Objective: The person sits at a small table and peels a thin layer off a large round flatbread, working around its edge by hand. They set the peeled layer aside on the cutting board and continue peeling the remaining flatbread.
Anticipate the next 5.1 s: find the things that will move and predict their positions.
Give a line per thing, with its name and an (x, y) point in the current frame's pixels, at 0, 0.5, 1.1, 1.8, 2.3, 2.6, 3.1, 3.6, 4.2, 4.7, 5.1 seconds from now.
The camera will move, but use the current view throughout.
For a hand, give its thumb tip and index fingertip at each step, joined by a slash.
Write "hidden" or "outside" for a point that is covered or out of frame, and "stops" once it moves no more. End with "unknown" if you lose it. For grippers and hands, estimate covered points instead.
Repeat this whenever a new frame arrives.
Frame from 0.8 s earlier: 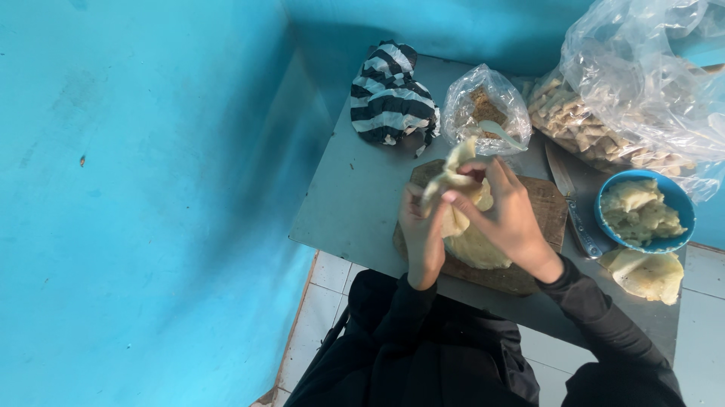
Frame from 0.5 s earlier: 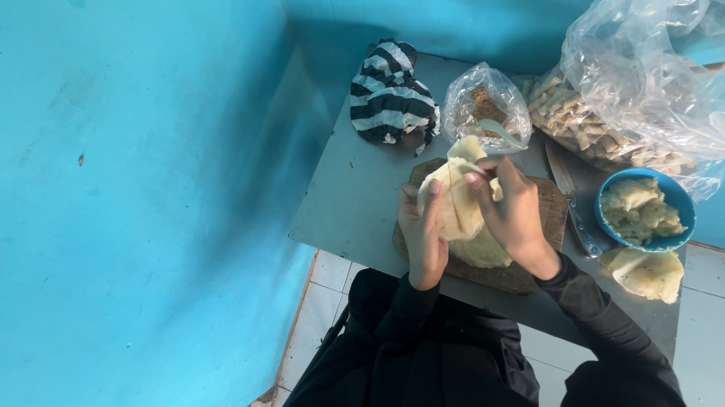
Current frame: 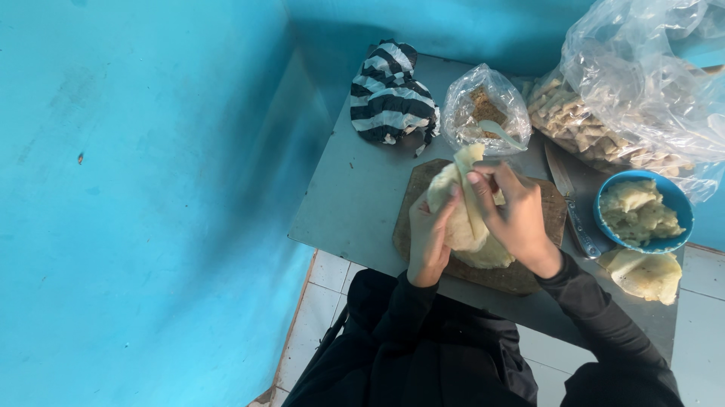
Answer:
stack of round flatbread: (453, 210) (461, 205) (470, 204) (484, 202) (488, 201) (477, 199) (397, 189) (386, 196) (457, 203) (492, 210) (458, 182)
thin round flatbread layer: (470, 187) (476, 181) (495, 186) (550, 162) (609, 152) (633, 145) (584, 200) (484, 239) (492, 238) stops
left hand: (455, 187)/(458, 172) (439, 189)/(442, 182) (442, 188)/(456, 175) (443, 192)/(457, 178) (440, 194)/(456, 179) (429, 193)/(441, 177) (357, 195)/(366, 176) (346, 204)/(359, 181) (412, 205)/(428, 182) (439, 206)/(466, 190) (432, 201)/(461, 187)
right hand: (472, 179)/(476, 171) (488, 162)/(494, 159) (486, 168)/(491, 164) (568, 125)/(570, 140) (650, 112)/(643, 132) (678, 103)/(678, 121) (577, 161)/(581, 155) (488, 203)/(495, 193) (508, 187)/(500, 194) (511, 177)/(514, 157) (442, 205)/(469, 186)

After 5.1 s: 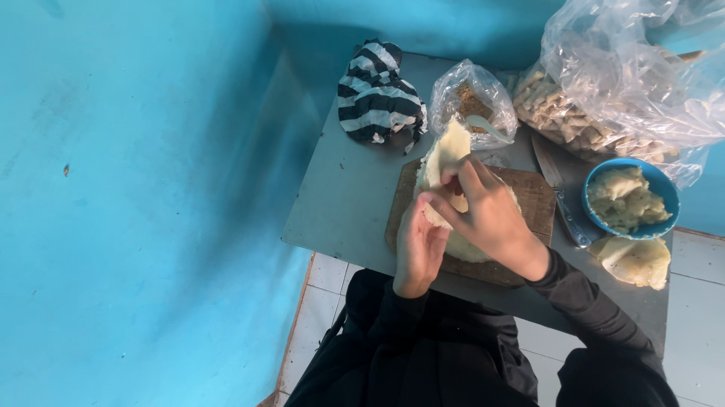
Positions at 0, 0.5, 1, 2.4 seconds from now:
stack of round flatbread: (443, 175) (425, 179) (434, 179) (354, 199)
thin round flatbread layer: (451, 175) (443, 174) (453, 168) (591, 116)
left hand: (419, 195)/(447, 180) (399, 196)/(423, 170) (422, 201)/(441, 172) (326, 226)/(335, 192)
right hand: (428, 198)/(453, 179) (451, 177)/(457, 169) (454, 165)/(458, 158) (609, 99)/(611, 102)

